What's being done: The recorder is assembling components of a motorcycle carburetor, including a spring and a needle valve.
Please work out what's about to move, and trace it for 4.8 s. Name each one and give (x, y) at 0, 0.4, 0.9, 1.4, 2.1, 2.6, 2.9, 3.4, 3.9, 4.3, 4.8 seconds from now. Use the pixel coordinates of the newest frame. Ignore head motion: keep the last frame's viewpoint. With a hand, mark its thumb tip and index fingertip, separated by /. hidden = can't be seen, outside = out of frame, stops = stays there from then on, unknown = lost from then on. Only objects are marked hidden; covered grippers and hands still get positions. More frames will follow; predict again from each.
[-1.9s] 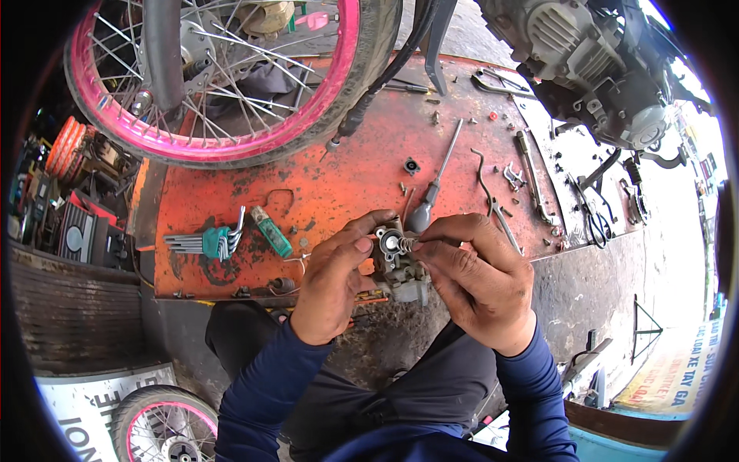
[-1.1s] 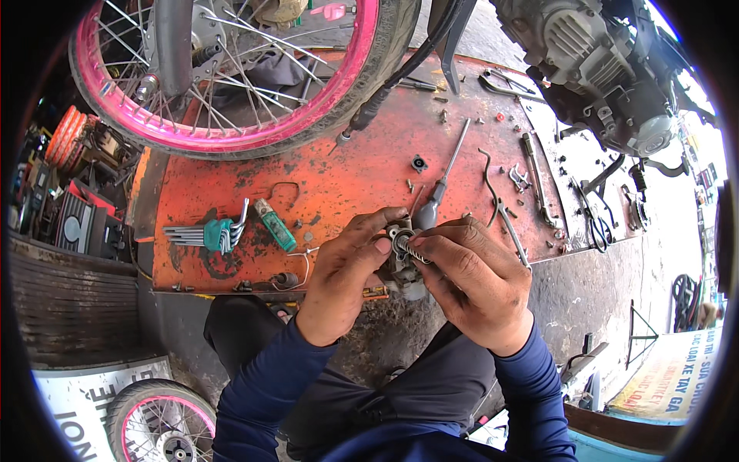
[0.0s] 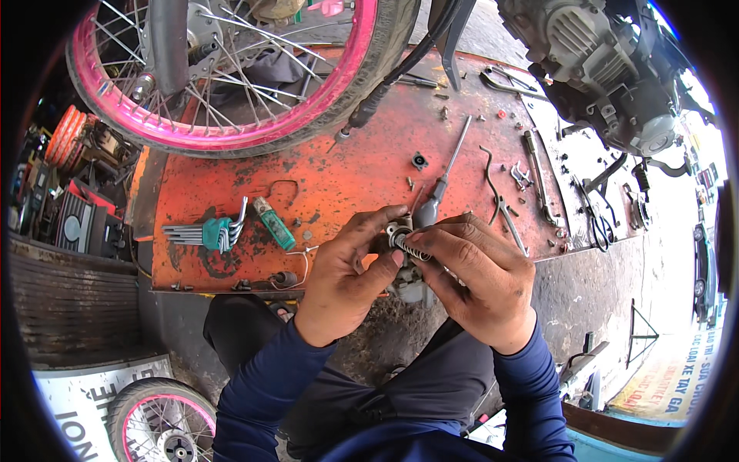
grey metal carburetor body: (406, 274) (409, 274) (409, 274) (409, 259) (410, 268) stops
metal coil spring: (413, 248) (414, 245) (413, 251) (471, 249) hidden hidden hidden hidden hidden hidden hidden
black diaphragm valve with silver centre: (400, 240) (397, 238) (400, 242) (394, 232) (398, 238) (397, 248) (404, 250) (411, 252) (407, 249) stops
left hand: (403, 259)/(401, 208) (403, 258)/(401, 205) (407, 267)/(403, 212) (398, 253)/(397, 203) (407, 266)/(399, 207) (407, 271)/(404, 213) (409, 276)/(410, 217) (399, 269)/(408, 221) (408, 271)/(409, 217) (406, 277)/(410, 218) (407, 270)/(410, 219)
right hand: (429, 267)/(422, 235) (438, 264)/(428, 230) (433, 269)/(422, 240) (471, 250)/(474, 232) (425, 247)/(401, 215) (430, 265)/(416, 244) (444, 278)/(431, 260) (432, 268)/(426, 242) (429, 269)/(425, 246) (427, 271)/(419, 239) (432, 265)/(430, 248)

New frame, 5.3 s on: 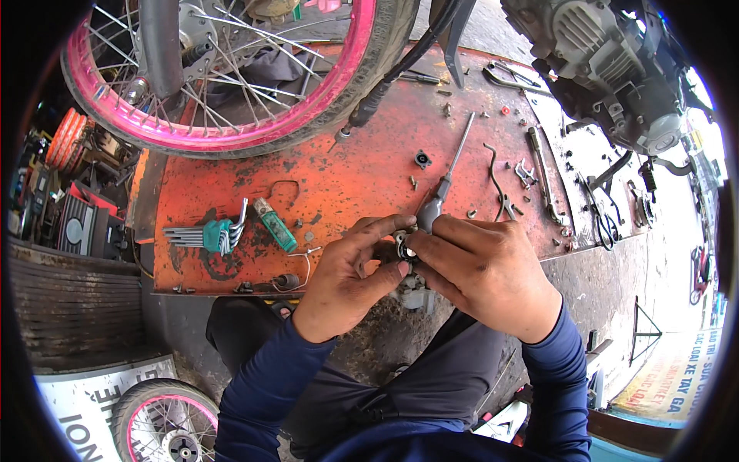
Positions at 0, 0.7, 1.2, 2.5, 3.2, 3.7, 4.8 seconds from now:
grey metal carburetor body: (412, 275) (414, 273) (412, 273) (409, 272) (409, 271) (408, 265) (400, 250)
black diaphragm valve with silver centre: (410, 251) (412, 251) (410, 251) (405, 253) (405, 246) (401, 239) (392, 225)
left hand: (410, 270)/(412, 220) (406, 275)/(412, 220) (400, 271)/(408, 221) (395, 269)/(408, 225) (381, 275)/(404, 218) (399, 256)/(403, 212) (394, 234)/(395, 202)
right hand: (440, 272)/(430, 248) (436, 272)/(428, 241) (435, 269)/(427, 239) (445, 271)/(423, 256) (428, 248)/(430, 238) (424, 237)/(426, 226) (403, 225)/(405, 216)

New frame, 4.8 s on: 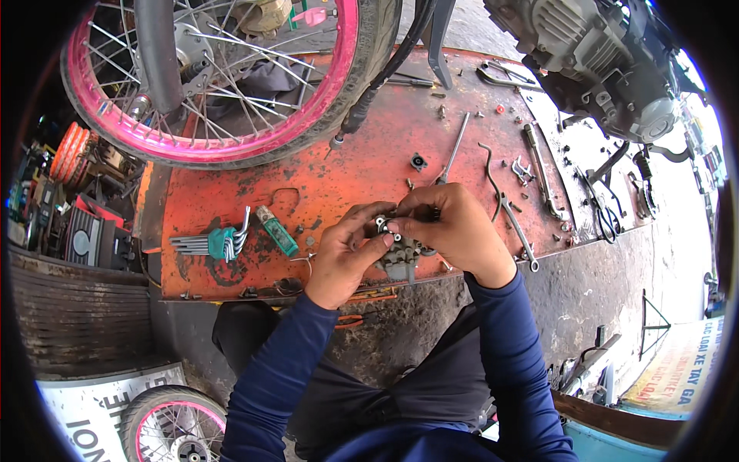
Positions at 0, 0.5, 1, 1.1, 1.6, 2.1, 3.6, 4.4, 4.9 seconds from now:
grey metal carburetor body: (398, 252) (399, 257) (395, 257) (395, 257) (398, 260) (397, 265) (389, 256) (381, 255) (386, 250)
metal coil spring: hidden (457, 202) (424, 217) (421, 218) (406, 235) (391, 241) (375, 252) (378, 226) (376, 226)
black diaphragm valve with silver centre: (389, 228) (387, 236) (382, 236) (382, 237) (385, 238) (387, 240) (374, 242) hidden hidden
left hand: (391, 236)/(392, 205) (385, 235)/(390, 218) (383, 235)/(387, 217) (383, 237)/(389, 215) (388, 250)/(389, 214) (393, 263)/(390, 217) (378, 263)/(382, 221) (330, 214)/(376, 214) (330, 214)/(378, 215)
right hand: (400, 227)/(402, 218) (433, 221)/(435, 203) (420, 229)/(415, 209) (419, 225)/(415, 208) (413, 244)/(414, 221) (400, 255)/(398, 232) (384, 272)/(393, 234) (379, 243)/(376, 215) (451, 157)/(449, 135)

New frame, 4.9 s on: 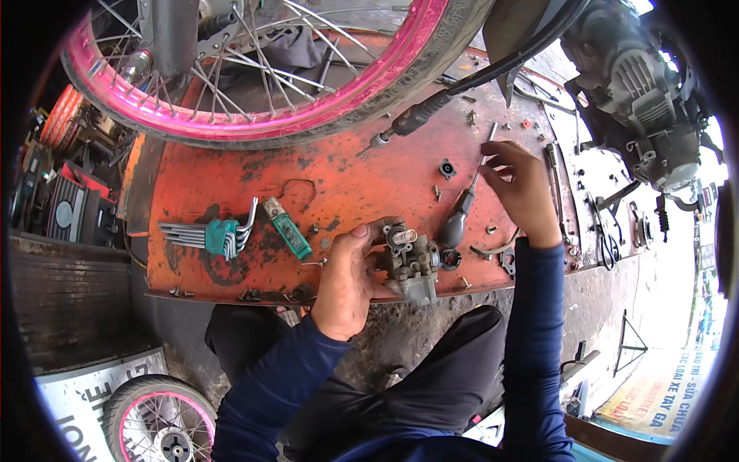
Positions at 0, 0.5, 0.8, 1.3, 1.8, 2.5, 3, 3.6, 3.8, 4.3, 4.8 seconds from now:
grey metal carburetor body: (412, 266) (409, 266) (431, 272) (439, 279) (457, 286) (455, 274) (477, 270) (479, 293) (489, 309) (472, 285) (470, 286)
metal coil spring: (404, 238) (402, 239) (415, 270) (418, 261) (420, 265) (469, 235) (466, 249) (468, 265) (456, 266) (433, 235) (436, 229)
small dark metal valve cap: (447, 169) (451, 159) (466, 191) (502, 261) hidden hidden (481, 269) (484, 289) (475, 291) (453, 262) (457, 257)
black diaphragm valve with silver centre: hidden hidden (407, 241) (407, 239) (410, 232) (405, 234) (400, 234) (399, 260) (399, 268) (376, 221) (373, 219)
left hand: (358, 223)/(403, 223) (356, 226)/(399, 223) (378, 240)/(408, 221) (389, 233)/(405, 217) (390, 229)/(408, 206) (404, 246)/(408, 205) (396, 242)/(401, 203) (394, 279)/(395, 244) (398, 278)/(388, 239) (384, 232)/(370, 205) (383, 221)/(365, 206)
right hand: (483, 171)/(484, 147) (449, 177)/(446, 153) (457, 202)/(472, 183) (485, 269)/(481, 248) (424, 289)/(435, 239) (464, 253)/(472, 217) (454, 260)/(472, 231) (453, 281)/(475, 249) (443, 284)/(463, 252) (423, 254)/(442, 219) (425, 249)/(445, 214)

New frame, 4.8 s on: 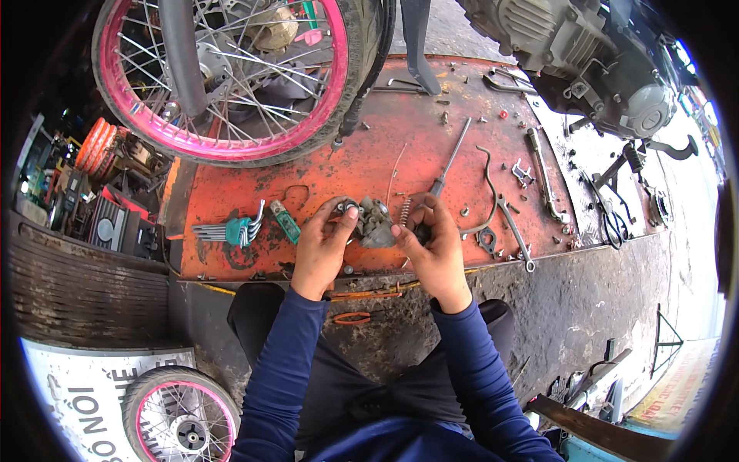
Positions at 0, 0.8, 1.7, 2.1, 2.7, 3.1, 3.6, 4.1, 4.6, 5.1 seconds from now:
metal coil spring: (404, 213) (412, 210) (408, 210) (394, 229) (389, 232) (393, 228) (403, 235) (401, 237) (405, 249) (388, 230)
small dark metal valve cap: (421, 233) (429, 231) (429, 231) (427, 242) (435, 236) (439, 236) (425, 232) (419, 245) (423, 248) (408, 239)
left hand: (355, 208)/(350, 202) (343, 203)/(345, 203) (333, 200)/(334, 198) (382, 219)/(379, 203) (380, 225)/(379, 206) (375, 229)/(373, 206) (384, 245)/(382, 228) (387, 244)/(385, 225) (393, 258)/(387, 238) (376, 234)/(377, 224)
right hand: (396, 230)/(412, 199) (404, 226)/(420, 196) (399, 229)/(415, 196) (393, 262)/(401, 210) (416, 253)/(421, 205) (465, 223)/(436, 213) (439, 238)/(424, 208) (416, 262)/(432, 222) (435, 265)/(420, 234) (409, 253)/(410, 212)

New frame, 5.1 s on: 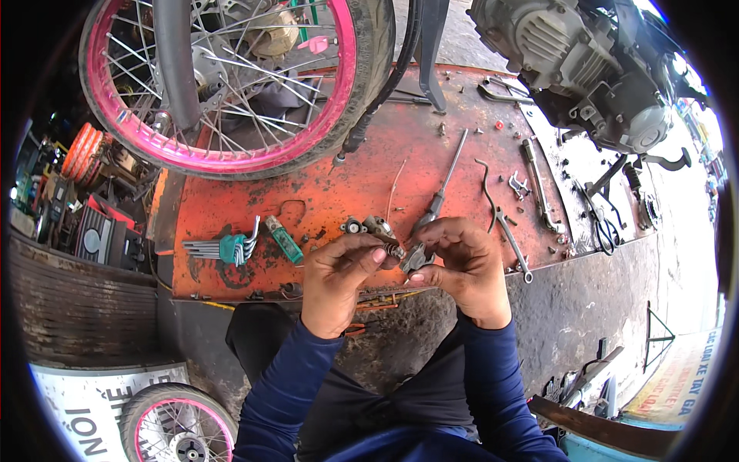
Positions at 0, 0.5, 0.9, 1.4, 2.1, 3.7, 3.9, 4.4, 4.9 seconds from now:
grey metal carburetor body: (374, 231) (374, 231) (374, 231) (374, 231) (374, 231) (378, 243) (377, 246) stops
metal coil spring: (394, 251) (384, 244) (411, 273) (424, 289) (403, 219) (391, 231) (395, 240) (394, 251) (392, 254)
small dark metal valve cap: (416, 260) (402, 249) (421, 268) (439, 284) (424, 230) (402, 226) (409, 237) (410, 252) (407, 254)
black diaphragm valve with silver centre: (353, 228) (353, 228) (353, 228) (353, 228) (353, 228) (355, 229) (357, 238) (357, 246) (355, 244)
left hand: (381, 254)/(382, 243) (368, 253)/(364, 239) (400, 292)/(398, 280) (406, 307)/(407, 292) (241, 349)/(210, 326) (365, 247)/(349, 217) (363, 246)/(353, 220) (360, 251)/(350, 229) (360, 247)/(349, 228)
right hand: (417, 273)/(418, 233) (410, 263)/(400, 228) (427, 277)/(414, 252) (446, 294)/(437, 270) (430, 239)/(427, 211) (407, 234)/(406, 213) (411, 245)/(410, 222) (411, 265)/(412, 237) (410, 267)/(410, 238)

